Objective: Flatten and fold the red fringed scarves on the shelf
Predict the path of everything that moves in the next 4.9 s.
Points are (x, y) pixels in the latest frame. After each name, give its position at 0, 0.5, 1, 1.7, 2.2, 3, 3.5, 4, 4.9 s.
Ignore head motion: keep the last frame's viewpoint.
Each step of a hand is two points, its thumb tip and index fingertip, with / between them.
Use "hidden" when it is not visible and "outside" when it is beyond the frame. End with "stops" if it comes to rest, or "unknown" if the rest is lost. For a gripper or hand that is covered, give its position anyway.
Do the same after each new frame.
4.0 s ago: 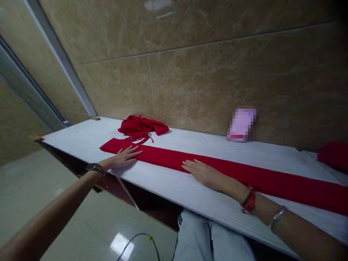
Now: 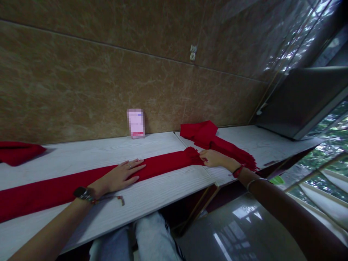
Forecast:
left hand: (138, 177)/(146, 166) (139, 178)/(146, 166) (142, 180)/(148, 174) (140, 180)/(151, 173) (146, 174)/(154, 169) (149, 174)/(153, 162) (89, 196)/(100, 178) (86, 198)/(94, 187) (71, 200)/(94, 189)

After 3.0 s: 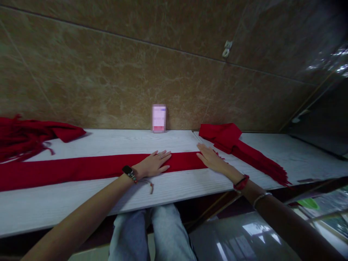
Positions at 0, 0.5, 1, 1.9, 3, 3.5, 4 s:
left hand: (170, 167)/(172, 156) (120, 175)/(127, 162) (117, 177)/(123, 169) (106, 176)/(123, 170) (137, 171)/(143, 162) (152, 169)/(153, 157) (166, 166)/(167, 154)
right hand: (196, 155)/(194, 147) (164, 165)/(161, 155) (144, 173)/(138, 167) (160, 171)/(149, 171) (164, 171)/(163, 158) (196, 160)/(195, 152) (178, 158)/(175, 149)

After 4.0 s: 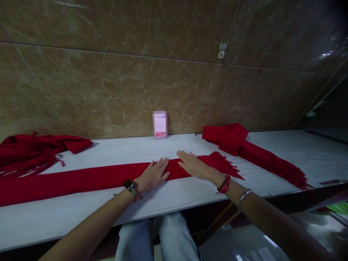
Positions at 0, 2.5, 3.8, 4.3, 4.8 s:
left hand: (170, 172)/(170, 160) outside/(11, 185) outside unknown
right hand: (182, 164)/(178, 155) (63, 199)/(57, 190) (12, 207)/(19, 192) (42, 197)/(53, 181) (163, 172)/(161, 162)

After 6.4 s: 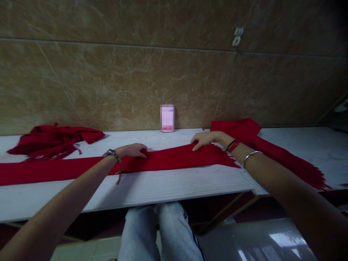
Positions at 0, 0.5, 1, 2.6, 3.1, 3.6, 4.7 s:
long folded red fringed scarf: (140, 162) (134, 155) (133, 155) (125, 159) (114, 160) (117, 159) (118, 160)
left hand: (147, 157)/(146, 156) (154, 139)/(154, 144) (149, 153)/(151, 145) (91, 148)/(91, 150) (78, 159)/(86, 158) (107, 156)/(114, 155) (153, 160)/(158, 158)
right hand: (193, 151)/(192, 151) (166, 155)/(157, 154) (163, 150)/(159, 147) (186, 155)/(183, 149) (209, 153)/(207, 150) (207, 143)/(207, 141) (188, 158)/(182, 156)

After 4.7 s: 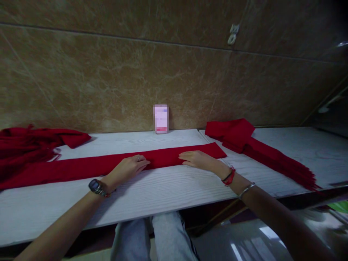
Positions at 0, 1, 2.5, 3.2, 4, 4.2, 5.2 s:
long folded red fringed scarf: (106, 165) (107, 165) (114, 167) (114, 167) (97, 173) (98, 173) (87, 174)
left hand: (145, 166)/(151, 163) (143, 166)/(150, 165) (135, 166)/(139, 156) (79, 177)/(88, 165) outside outside unknown
right hand: (183, 163)/(177, 160) (188, 159)/(183, 159) (175, 161)/(171, 152) (131, 173)/(127, 165) (88, 182)/(83, 174) (70, 188)/(63, 180) (73, 194)/(67, 184)

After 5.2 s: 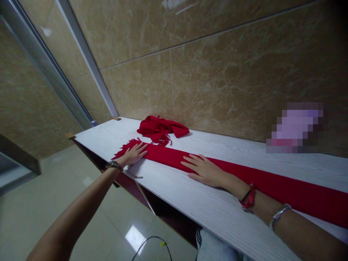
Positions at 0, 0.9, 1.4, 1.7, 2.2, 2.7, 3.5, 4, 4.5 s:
right hand: (188, 176)/(181, 164) (169, 163)/(163, 159) (165, 167)/(161, 159) (182, 161)/(181, 151) (338, 190)/(318, 174) (334, 197)/(308, 176) outside outside outside

